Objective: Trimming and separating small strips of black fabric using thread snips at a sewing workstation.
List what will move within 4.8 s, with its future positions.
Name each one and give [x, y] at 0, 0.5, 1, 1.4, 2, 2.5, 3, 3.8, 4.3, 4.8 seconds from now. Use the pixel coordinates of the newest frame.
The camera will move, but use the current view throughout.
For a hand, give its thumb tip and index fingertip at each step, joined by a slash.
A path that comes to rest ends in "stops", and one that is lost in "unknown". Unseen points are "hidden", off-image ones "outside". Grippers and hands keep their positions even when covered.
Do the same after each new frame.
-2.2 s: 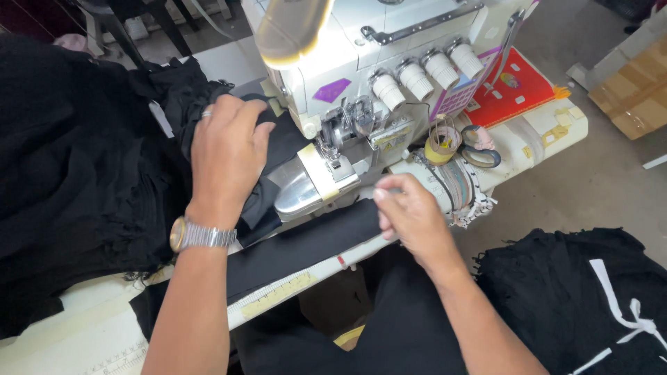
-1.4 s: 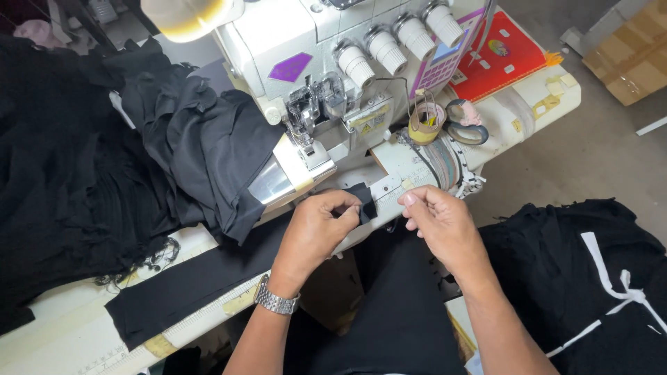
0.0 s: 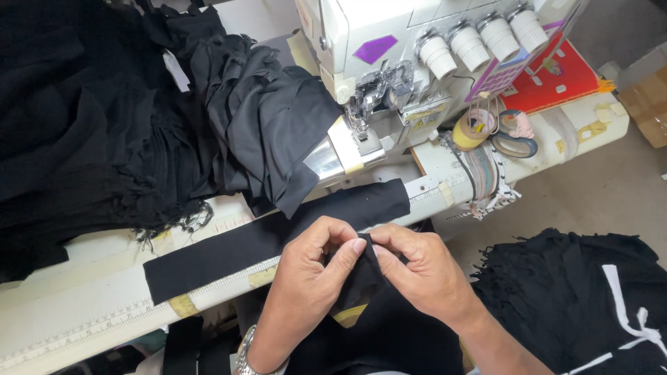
black fabric strip: [362, 273] [352, 236] [348, 178] [307, 110] [283, 140] [283, 140] hidden hidden hidden hidden
black fabric strip: [271, 239] [271, 239] [271, 239] [271, 239] [271, 242] [277, 241] [304, 230] [365, 263] [364, 273] [363, 211]
chain of sewn black fabric strips: [261, 120] [261, 120] [261, 120] [219, 83] [257, 106] stops
left hand: [362, 243]/[355, 252] [346, 210]/[349, 202] [343, 137]/[347, 141] [304, 88]/[301, 86] [395, 212]/[390, 210] [379, 207]/[386, 205] [282, 238]/[263, 207] [365, 252]/[363, 254] [365, 248]/[356, 254] [357, 193]/[365, 189]
right hand: [372, 249]/[358, 245] [380, 203]/[375, 206] [373, 150]/[378, 147] [392, 167]/[391, 161] [432, 206]/[426, 203] [404, 199]/[401, 197] [334, 208]/[341, 216] [372, 247]/[368, 256] [375, 254]/[362, 258] [384, 181]/[376, 184]

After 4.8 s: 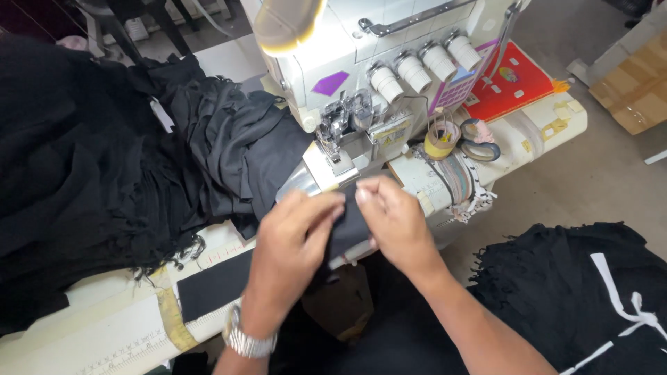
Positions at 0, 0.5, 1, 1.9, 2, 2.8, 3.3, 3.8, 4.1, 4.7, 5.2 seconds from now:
black fabric strip: [344, 227] [327, 188] [286, 143] [276, 175] [276, 175] [276, 175] hidden hidden hidden hidden hidden
black fabric strip: [229, 281] [229, 281] [301, 247] [328, 282] [325, 295] [300, 300] [362, 297] [351, 292] [341, 212] [313, 172] [283, 166]
chain of sewn black fabric strips: [231, 141] [231, 141] [194, 120] [231, 136] [231, 136] [231, 136] [231, 136] [231, 136] [231, 136] [231, 136] [220, 119]
left hand: [334, 211]/[341, 206] [314, 163]/[320, 164] [273, 119]/[268, 109] [54, 364]/[39, 352] [115, 327]/[81, 320] outside/[115, 369] [355, 274]/[354, 279] [350, 272]/[342, 257] [336, 195]/[344, 191] [309, 151]/[309, 151] [264, 163]/[251, 124]
right hand: [361, 197]/[355, 201] [348, 174]/[351, 166] [381, 204]/[390, 188] [418, 223]/[418, 230] [388, 232]/[387, 239] [467, 242]/[477, 251] [362, 271]/[355, 272] [359, 278]/[355, 280] [360, 187]/[358, 187] [347, 174]/[352, 170] outside

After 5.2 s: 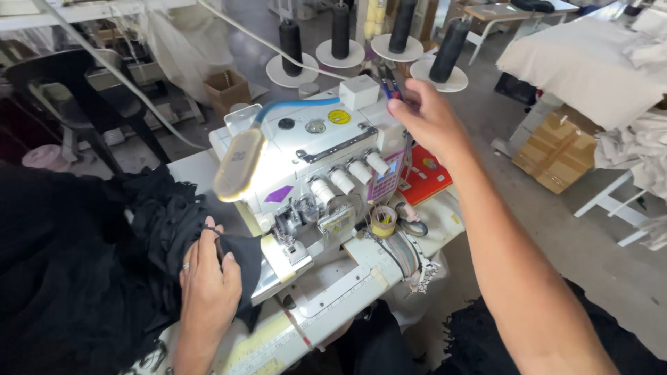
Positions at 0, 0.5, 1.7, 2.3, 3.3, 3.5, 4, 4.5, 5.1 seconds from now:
thread snips: [390, 87] [456, 221] [283, 370] [316, 317] [276, 373] outside outside [277, 363] outside
black fabric strip: [244, 260] [242, 277] hidden hidden hidden hidden hidden hidden hidden
chain of sewn black fabric strips: [188, 229] [169, 241] [182, 267] [191, 266] [171, 271] [168, 272] [182, 264] [169, 270] [163, 270]
left hand: [227, 259]/[216, 225] [224, 246]/[211, 226] outside/[274, 368] outside/[274, 373] outside outside outside outside outside/[236, 360]
right hand: [394, 104]/[408, 86] [449, 210]/[443, 218] outside/[286, 356] [324, 324]/[323, 312] outside/[284, 368] outside outside [285, 369]/[288, 362] outside/[273, 372]

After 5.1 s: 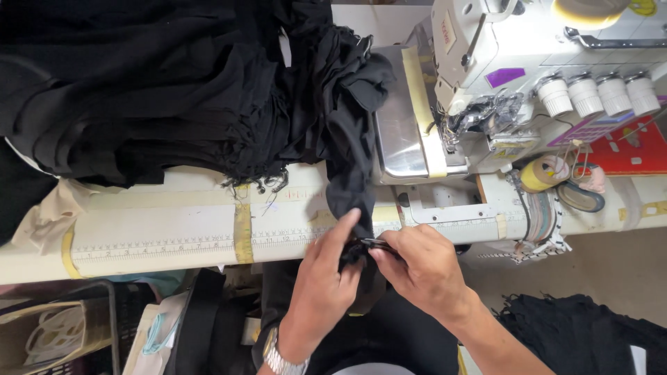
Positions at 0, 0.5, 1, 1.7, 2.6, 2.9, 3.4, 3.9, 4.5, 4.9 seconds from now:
thread snips: [376, 244] [379, 228] [402, 222] [402, 227] [383, 256] [411, 237] [390, 254] [389, 246] [379, 287] [374, 293]
chain of sewn black fabric strips: [349, 99] [348, 104] [342, 103] [342, 105] [339, 113] [339, 109] [337, 105] [340, 120] [337, 124] [338, 126]
bunch of black fabric strips: [354, 260] [359, 272] [353, 261] [359, 268] [358, 299] [372, 265] [364, 284] [354, 304] [352, 333] [341, 310]
left hand: [355, 263]/[355, 220] [352, 282]/[361, 263] [347, 265]/[350, 240] [351, 289]/[363, 274] [360, 319]/[341, 251] [366, 278]/[373, 246] [358, 285]/[368, 262] [353, 317]/[359, 288] [359, 344]/[362, 322] [351, 329]/[339, 259]
right hand: [377, 251]/[386, 248] [374, 233]/[385, 229] [395, 228]/[403, 229] [396, 237]/[407, 237] [380, 259]/[388, 256] [401, 244]/[407, 240] [381, 259]/[391, 251] [382, 253]/[396, 250] [371, 293]/[379, 281] [369, 299]/[376, 291]

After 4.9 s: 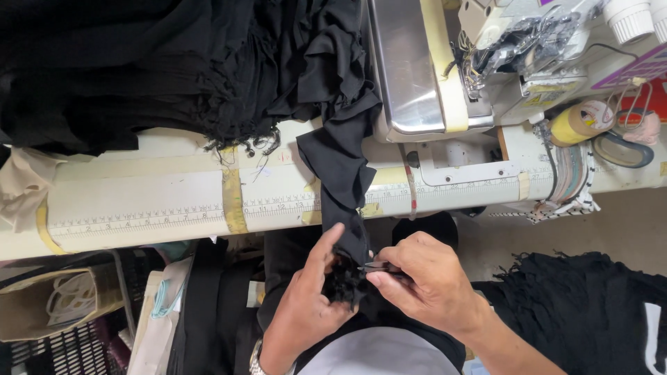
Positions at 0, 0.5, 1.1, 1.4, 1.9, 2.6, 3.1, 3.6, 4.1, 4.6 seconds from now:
thread snips: [379, 268] [397, 271] [362, 277] [375, 241] [406, 208] [327, 173] [350, 240] [361, 221] [403, 206] [351, 231]
chain of sewn black fabric strips: [336, 73] [333, 82] [334, 82] [334, 81] [312, 44] [312, 44] [312, 46] [317, 55] [321, 49] [317, 43]
bunch of black fabric strips: [344, 283] [338, 320] [335, 291] [335, 294] [223, 267] [11, 63] stops
bunch of black fabric strips: hidden hidden hidden hidden hidden hidden [336, 247] [341, 269] [334, 240] [336, 233]
left hand: [355, 301]/[340, 228] [332, 331]/[325, 275] [342, 300]/[348, 256] [336, 303]/[345, 263] [169, 278]/[154, 234] [252, 147]/[218, 96] [349, 234]/[361, 223] [336, 268]/[358, 256] [329, 233]/[344, 213] [337, 241]/[331, 191]
right hand: [374, 274]/[381, 264] [392, 277]/[398, 268] [368, 280]/[372, 278] [370, 246]/[383, 244] [398, 215]/[404, 215] [335, 184]/[352, 185] [354, 252]/[355, 243] [359, 228]/[374, 227] [391, 212]/[396, 210] [355, 237]/[368, 233]

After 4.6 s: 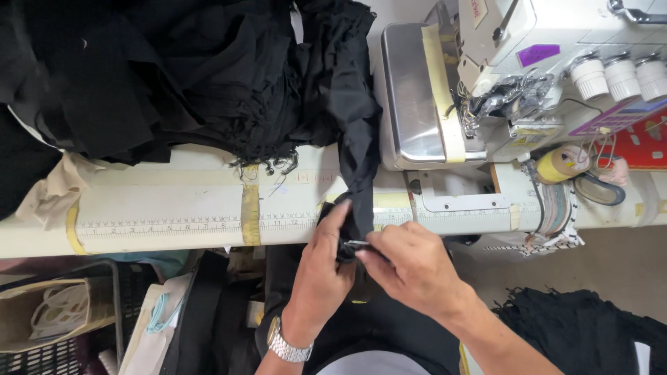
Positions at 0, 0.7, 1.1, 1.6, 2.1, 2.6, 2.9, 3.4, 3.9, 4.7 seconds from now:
thread snips: [362, 245] [358, 245] [369, 221] [394, 241] [365, 254] [379, 230] [365, 272] [378, 237] [382, 216] [396, 259]
bunch of black fabric strips: [346, 248] [346, 258] [342, 282] [344, 267] [344, 272] [350, 293] [349, 271] [341, 291] [351, 290] [345, 285]
left hand: [346, 256]/[345, 209] [346, 255]/[350, 216] [352, 275]/[354, 262] [358, 258]/[359, 240] [357, 271]/[351, 229] [361, 292]/[360, 266] [367, 263]/[366, 257] [353, 291]/[349, 269] [359, 282]/[352, 247] [358, 278]/[356, 260]
right hand: [365, 250]/[376, 248] [362, 250]/[370, 245] [367, 229]/[381, 226] [387, 252]/[395, 250] [369, 259]/[376, 254] [373, 240]/[384, 236] [374, 272]/[375, 268] [371, 242]/[381, 236] [381, 225]/[394, 223] [388, 259]/[386, 251]

